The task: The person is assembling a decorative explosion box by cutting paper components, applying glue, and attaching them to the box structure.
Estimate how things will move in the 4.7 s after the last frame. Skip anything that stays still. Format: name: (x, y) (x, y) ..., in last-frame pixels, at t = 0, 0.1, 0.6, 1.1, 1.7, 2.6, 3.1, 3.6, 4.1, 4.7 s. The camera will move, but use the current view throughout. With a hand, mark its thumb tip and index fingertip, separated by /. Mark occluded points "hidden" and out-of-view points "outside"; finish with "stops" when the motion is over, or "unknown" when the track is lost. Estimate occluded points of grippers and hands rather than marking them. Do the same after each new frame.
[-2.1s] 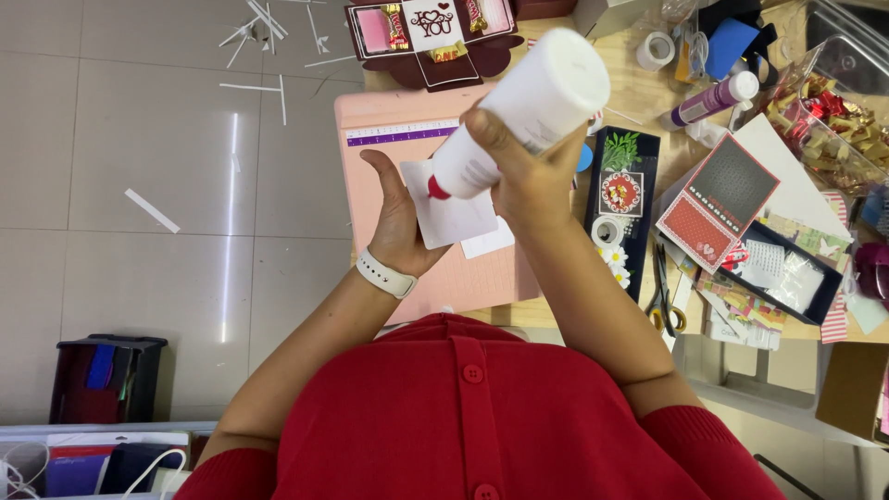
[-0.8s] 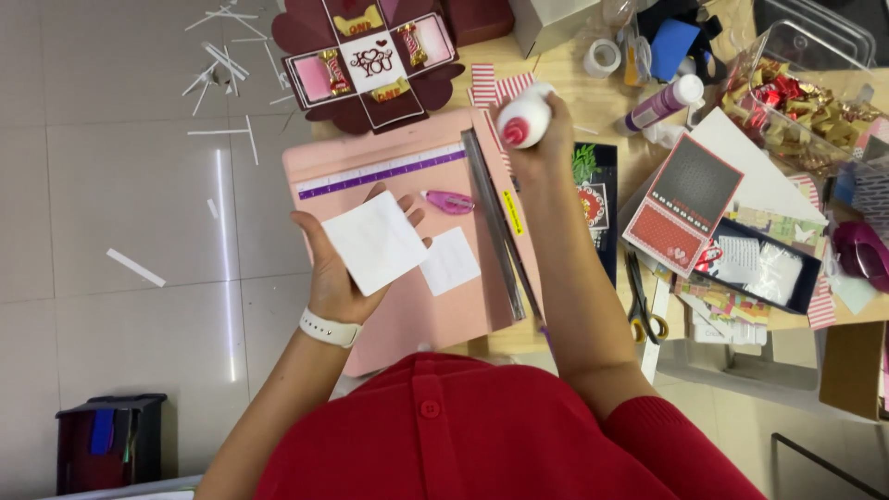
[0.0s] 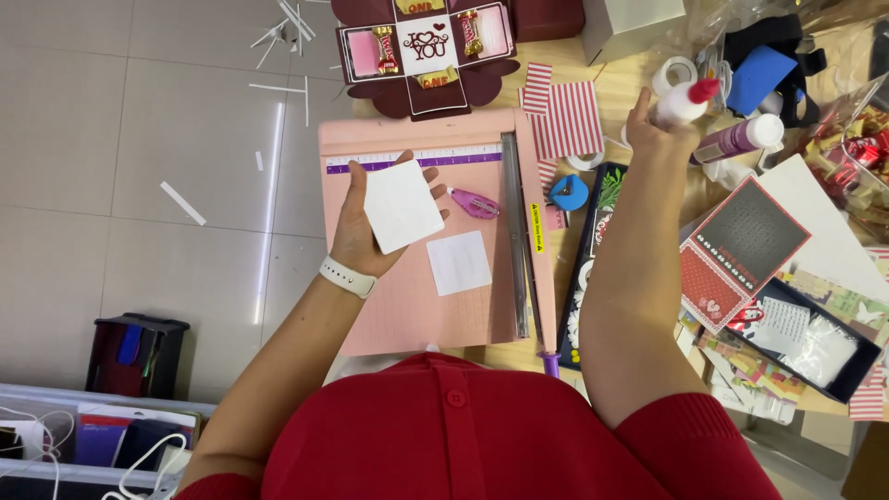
white glue bottle with red cap: (681, 104) (685, 109) (669, 123) stops
red-striped paper square with white back: (401, 204) (402, 203) (368, 183) (379, 177) (590, 148) (502, 184) (463, 168) (571, 197) (430, 306) (412, 313)
maroon explosion box: (426, 44) (426, 44) (426, 44) (426, 44) (426, 44) (422, 35) (410, 40) (382, 196) (366, 233) (369, 230)
left hand: (353, 163)/(411, 153) (362, 159)/(401, 156) (387, 148)/(360, 172) (413, 145)/(358, 158) (391, 102)/(391, 117) (424, 97)/(426, 88) (384, 62)/(382, 57) (371, 254)/(369, 247) (349, 262)/(335, 276) (351, 269)/(353, 268)
right hand: (718, 113)/(679, 100) (716, 113)/(689, 106) (422, 219)/(422, 217) (422, 211)/(422, 209) (618, 190)/(611, 192) (524, 211)/(515, 212) (488, 194)/(480, 192) (579, 235)/(567, 215) (462, 315)/(462, 319) (441, 325)/(439, 330)

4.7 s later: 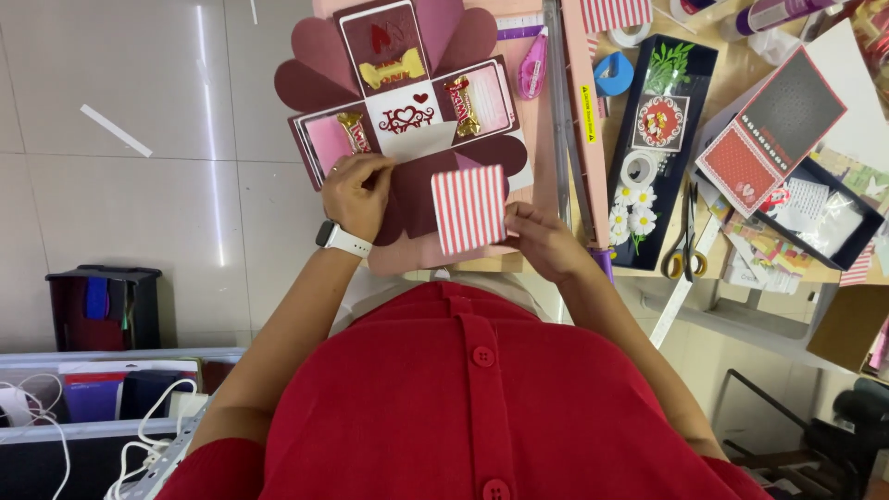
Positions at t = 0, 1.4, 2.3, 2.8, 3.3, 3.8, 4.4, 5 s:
red-striped paper square with white back: (469, 208) (404, 200) (403, 202) (403, 202) (403, 201) (409, 219) (405, 233) (417, 197)
maroon explosion box: (407, 117) (380, 126) stops
left hand: (390, 165)/(395, 163) (370, 194)/(365, 168) (373, 197)/(363, 167) (372, 195)/(363, 166) (372, 196)/(363, 167) (374, 201)/(373, 205) (397, 239)/(368, 199) (378, 238)/(372, 198)
right hand: (505, 218)/(502, 224) (446, 203)/(445, 207) (447, 208)/(446, 211) (444, 209)/(445, 212) (443, 209)/(446, 212) (439, 209)/(447, 208) (389, 262)/(392, 222) (371, 253)/(373, 201)

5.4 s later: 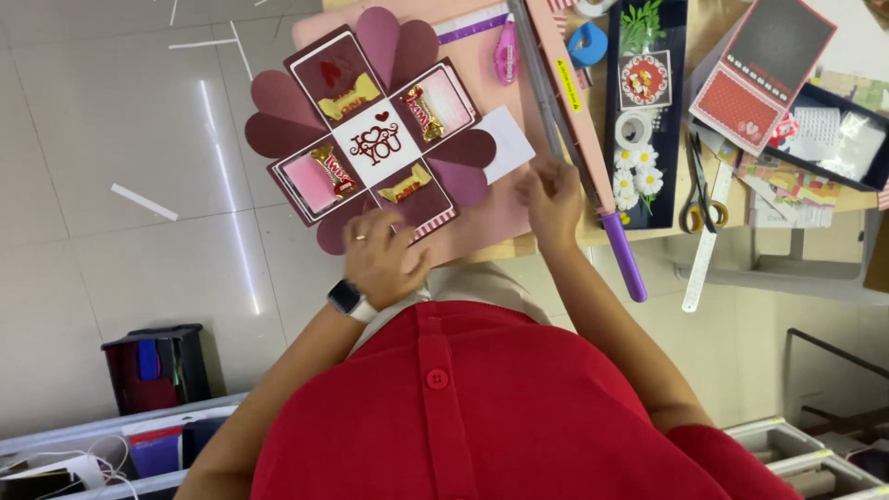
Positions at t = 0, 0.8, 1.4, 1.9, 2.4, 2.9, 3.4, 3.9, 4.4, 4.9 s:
white paper square: (506, 144) (511, 165) (484, 134) (471, 118) (475, 123) (481, 131) (468, 140) (492, 138) stops
maroon explosion box: (376, 142) (366, 118) (373, 108) stops
left hand: (430, 248)/(413, 231) (469, 141)/(463, 140) (466, 88)/(506, 86) (424, 46)/(504, 55) (413, 76)/(507, 70) (393, 83)/(506, 67) (397, 97)/(497, 90) (406, 90)/(516, 59) (401, 88)/(511, 52) (390, 70)/(512, 61)
right hand: (532, 173)/(550, 164) (556, 165)/(554, 148) (522, 148)/(527, 124) outside outside (546, 45)/outside outside outside outside outside

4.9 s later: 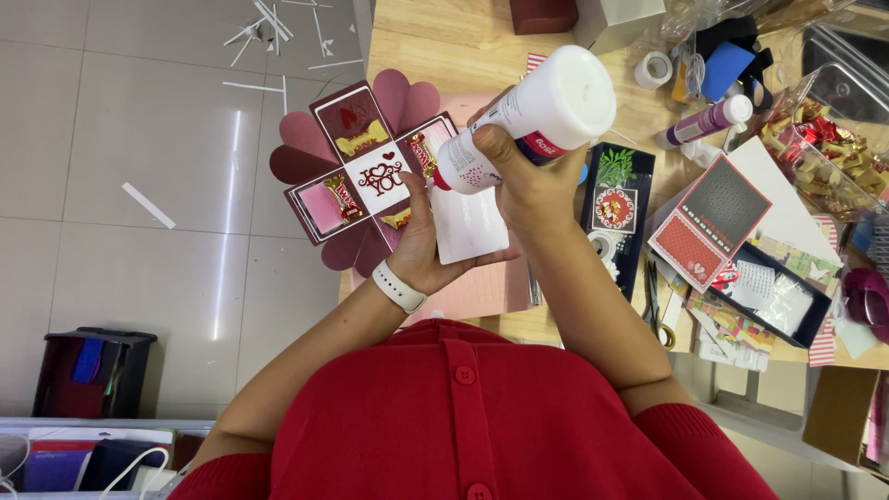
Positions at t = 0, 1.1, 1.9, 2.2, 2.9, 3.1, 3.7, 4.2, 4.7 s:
white glue bottle with red cap: (521, 125) (516, 122) (565, 98) (571, 108) (536, 130) (528, 134) (531, 131) (524, 136) (551, 134)
left hand: (396, 157)/(494, 171) (393, 173)/(489, 161) (396, 176)/(503, 186) (404, 182)/(497, 187) (397, 189)/(502, 191) (397, 188)/(494, 178) (397, 186)/(495, 174) (402, 187)/(492, 171) (399, 177)/(493, 183)
right hand: (467, 128)/(495, 99) (480, 124)/(510, 87) (569, 100)/(582, 21) (541, 105)/(588, 47) (506, 129)/(529, 95) (492, 135)/(518, 102) (496, 129)/(521, 97) (482, 140)/(506, 106) (509, 134)/(539, 90)

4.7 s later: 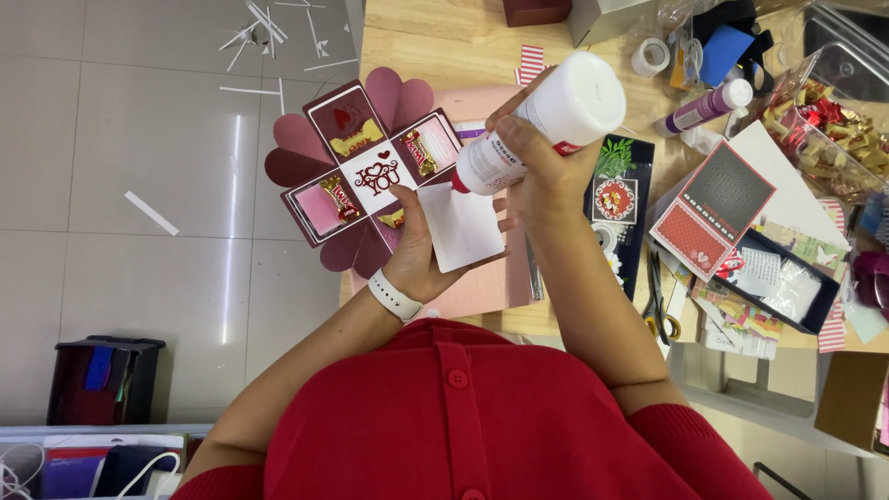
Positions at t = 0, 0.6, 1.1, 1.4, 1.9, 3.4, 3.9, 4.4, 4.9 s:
white glue bottle with red cap: (536, 128) (582, 133) (581, 176) (584, 195) (554, 201) (578, 161) (560, 164) (493, 53) (503, 29)
white paper square: (461, 225) (465, 221) (463, 216) (462, 212) (457, 207) (476, 222) (458, 215) (433, 198) (434, 189)
left hand: (389, 177)/(486, 179) (396, 184)/(493, 182) (390, 171)/(483, 172) (394, 159)/(487, 164) (401, 157)/(488, 163) (417, 160)/(507, 178) (392, 159)/(483, 174) (428, 193)/(451, 154) (451, 202)/(454, 153)
right hand: (497, 129)/(526, 83) (555, 122)/(588, 98) (552, 172)/(581, 143) (550, 197)/(582, 164) (519, 208)/(548, 171) (548, 158)/(581, 135) (539, 139)/(566, 134) (516, 35)/(499, 43) (521, 40)/(511, 60)

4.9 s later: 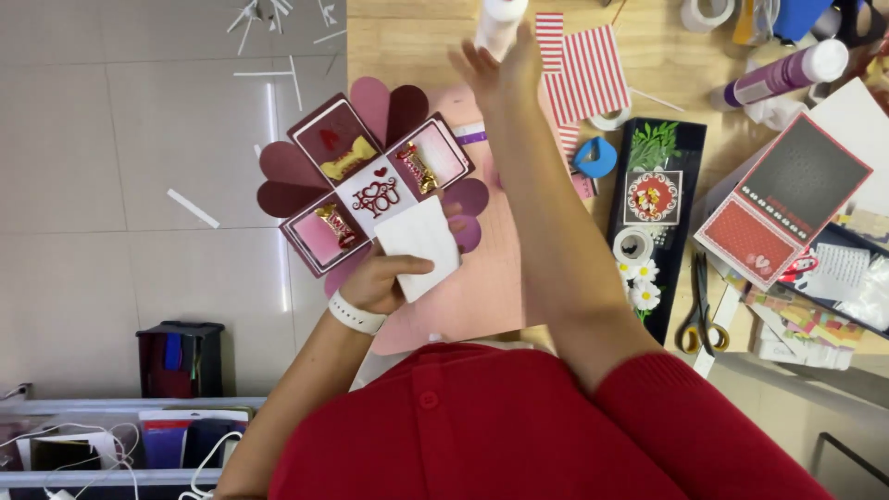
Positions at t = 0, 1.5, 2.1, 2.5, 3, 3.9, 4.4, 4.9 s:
white glue bottle with red cap: (500, 19) (488, 82) stops
white paper square: (418, 247) (438, 317) (439, 305) (447, 297) (445, 284) (445, 287) (445, 294) (431, 304)
left hand: (434, 266)/(441, 197) (463, 345)/(485, 276) (421, 272)/(481, 247) (389, 245)/(483, 240) (392, 229)/(475, 226) (385, 239)/(479, 231) (388, 241)/(479, 241) (361, 250)/(466, 256)
right hand: (525, 29)/(519, 44) (533, 292)/(494, 255) (548, 317)/(499, 286) (522, 309)/(469, 279) (500, 316)/(453, 301) (508, 289)/(469, 273) (510, 267)/(470, 236) (474, 297)/(417, 268)

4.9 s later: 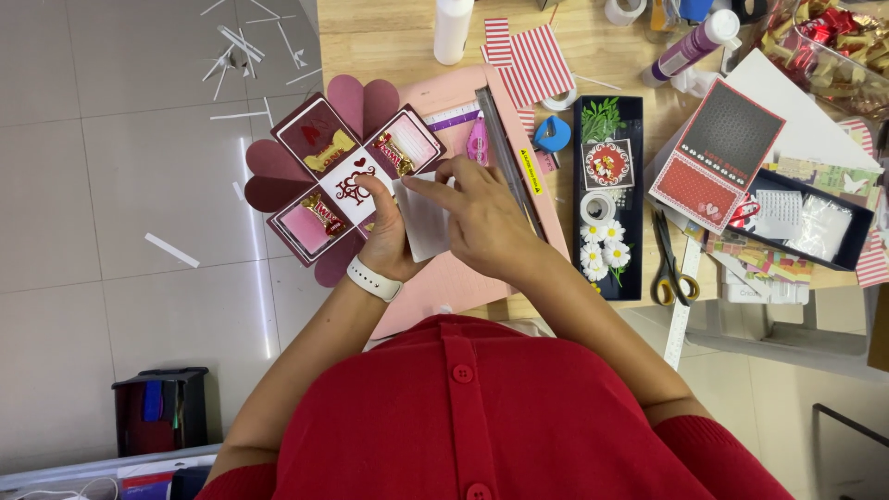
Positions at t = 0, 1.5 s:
left hand: (357, 167)/(450, 173) (348, 161)/(430, 152)
right hand: (462, 211)/(408, 185) (467, 238)/(423, 237)

